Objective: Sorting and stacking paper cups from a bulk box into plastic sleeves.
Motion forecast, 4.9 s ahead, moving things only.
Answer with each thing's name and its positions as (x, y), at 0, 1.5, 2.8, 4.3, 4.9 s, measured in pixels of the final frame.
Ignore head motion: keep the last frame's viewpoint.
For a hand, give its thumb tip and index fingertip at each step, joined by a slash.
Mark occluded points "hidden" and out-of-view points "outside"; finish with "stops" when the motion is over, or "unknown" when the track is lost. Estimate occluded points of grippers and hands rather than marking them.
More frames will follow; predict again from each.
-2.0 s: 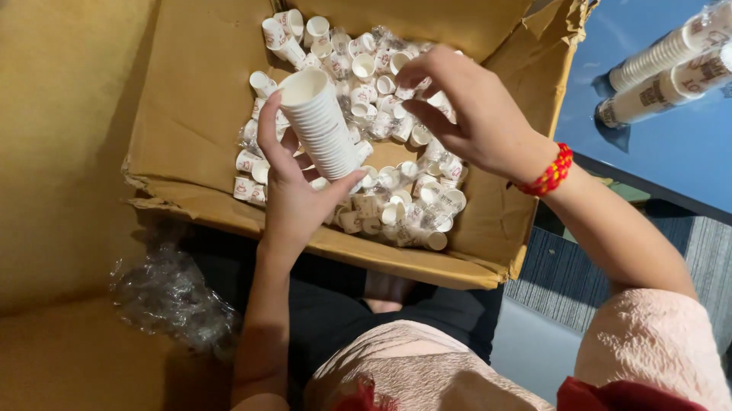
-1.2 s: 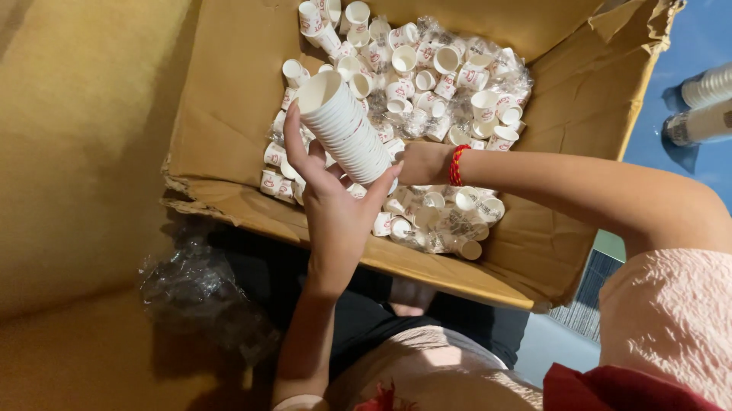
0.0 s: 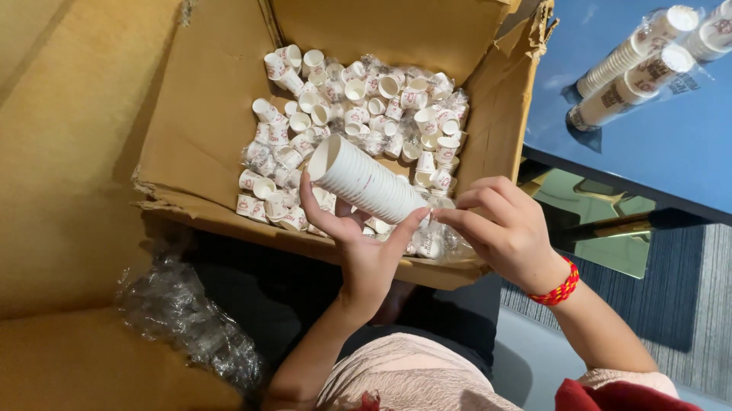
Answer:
stack of white paper cups: (366, 183) (577, 366) (474, 337) (528, 331) (476, 346)
clear printed plastic sleeve: (446, 237) outside (462, 338) (526, 327) (480, 340)
left hand: (420, 216)/(309, 173) (545, 375)/(568, 314) (527, 330)/(531, 304) (539, 354)/(511, 304) (446, 327)/(451, 308)
right hand: (450, 223)/(440, 210) (602, 350)/(593, 345) (543, 329)/(536, 321) (527, 407)/(594, 364) (488, 381)/(516, 374)

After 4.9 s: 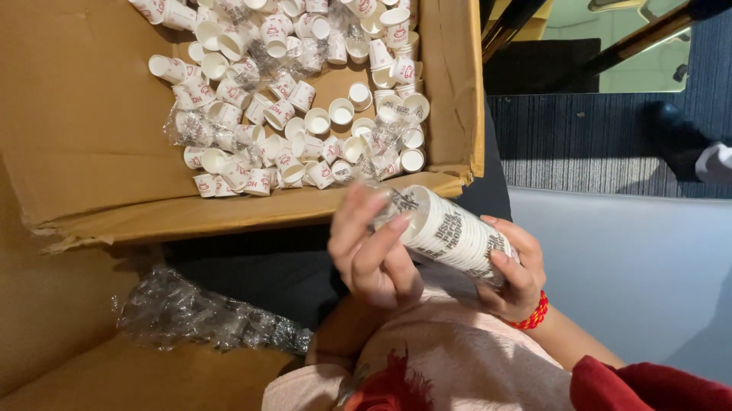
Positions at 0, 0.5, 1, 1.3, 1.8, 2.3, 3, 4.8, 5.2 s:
stack of white paper cups: (454, 235) (464, 242) (470, 215) (631, 80) outside outside hidden hidden hidden
clear printed plastic sleeve: (446, 231) (464, 244) (470, 218) (631, 82) outside outside hidden hidden hidden
left hand: (385, 233)/(389, 210) (400, 261)/(423, 231) (414, 238)/(429, 197) (323, 156)/(259, 110) (274, 145)/(242, 110) (273, 146)/(241, 110) (275, 145)/(242, 107) (237, 62)/(223, 37) (239, 65)/(226, 47)
right hand: (475, 265)/(496, 252) (477, 269)/(496, 257) (482, 248)/(515, 229) (609, 143)/(678, 111) unknown

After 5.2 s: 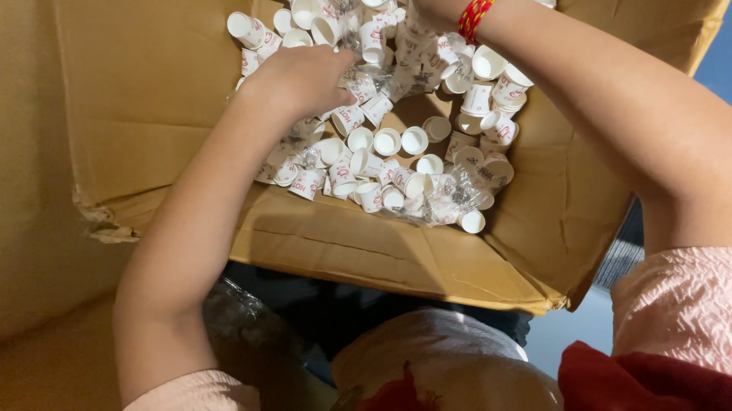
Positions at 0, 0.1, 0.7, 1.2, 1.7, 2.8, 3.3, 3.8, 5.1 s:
stack of white paper cups: hidden hidden hidden hidden hidden (343, 98) (347, 95) (346, 94) outside
left hand: (348, 101)/(336, 73) (349, 101)/(337, 72) (349, 102)/(342, 73) (349, 104)/(343, 72) (347, 110)/(339, 77) (335, 126)/(334, 85) (334, 124)/(338, 83) (334, 116)/(340, 75) outside
right hand: (416, 14)/(428, 16) (407, 31)/(422, 26) (433, 82)/(426, 66) (432, 98)/(445, 102) (419, 100)/(421, 94) (453, 82)/(451, 76) (465, 66)/(453, 49) (446, 59)/(439, 45) outside

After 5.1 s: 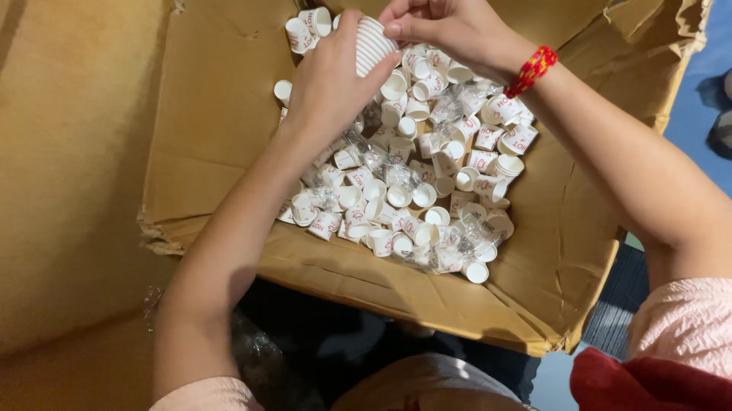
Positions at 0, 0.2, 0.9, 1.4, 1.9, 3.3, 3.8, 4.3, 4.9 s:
stack of white paper cups: (368, 48) (359, 55) (356, 80) (355, 107) (357, 103) (434, 278) (436, 257) stops
left hand: (396, 57)/(361, 20) (378, 81)/(356, 36) (369, 106)/(358, 62) (351, 131)/(352, 97) (352, 126)/(355, 91) (467, 298)/(448, 219) (457, 285)/(435, 212) (459, 280)/(429, 217) (455, 279)/(426, 226)
right hand: (390, 29)/(381, 31) (391, 46)/(381, 49) (377, 72)/(372, 84) (429, 111)/(420, 102) (413, 111)/(420, 104) (486, 266)/(476, 248) (478, 248)/(465, 240) (480, 250)/(467, 237) (472, 254)/(462, 243)

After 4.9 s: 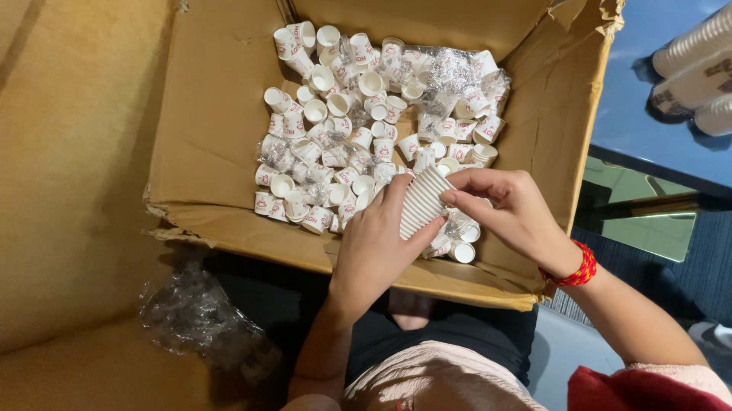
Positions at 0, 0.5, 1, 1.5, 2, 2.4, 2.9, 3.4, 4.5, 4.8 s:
left hand: (438, 219)/(410, 177) (437, 222)/(409, 181) (438, 224)/(410, 180) (436, 228)/(413, 180) (446, 234)/(417, 181) (412, 205)/(416, 178) (406, 210)/(409, 187) (407, 211)/(409, 188) (401, 208)/(410, 188) (401, 208)/(410, 188)
right hand: (451, 198)/(442, 193) (445, 201)/(441, 198) (444, 204)/(440, 204) (441, 209)/(442, 205) (440, 212)/(445, 207) (441, 212)/(441, 203) (438, 217)/(441, 206) (435, 219)/(449, 205) (426, 230)/(444, 201) (423, 231)/(445, 198)

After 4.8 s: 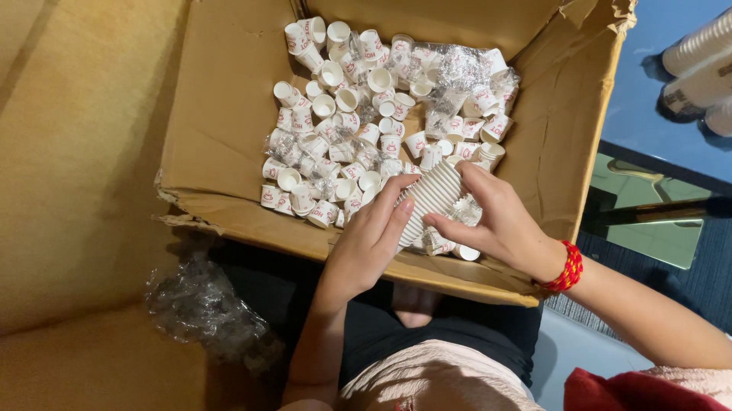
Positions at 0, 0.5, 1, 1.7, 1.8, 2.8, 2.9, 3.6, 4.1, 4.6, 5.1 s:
stack of white paper cups: (429, 200) (428, 200) (428, 199) (427, 197) (427, 196) (424, 196) (425, 196) (402, 188) (360, 175) (367, 179) (342, 162)
left hand: (409, 199)/(417, 180) (408, 197)/(415, 177) (408, 197)/(417, 178) (407, 197)/(415, 175) (408, 196)/(415, 175) (407, 195)/(414, 177) (406, 195)/(414, 176) (420, 209)/(392, 137) (387, 196)/(343, 134) (393, 200)/(351, 135) (369, 178)/(315, 123)
right hand: (430, 223)/(452, 191) (426, 225)/(450, 170) (425, 229)/(452, 163) (425, 231)/(452, 158) (424, 234)/(452, 158) (419, 240)/(451, 158) (419, 239)/(452, 157) (427, 194)/(414, 142) (410, 133)/(404, 123) (388, 117)/(386, 117) (397, 116)/(393, 111)

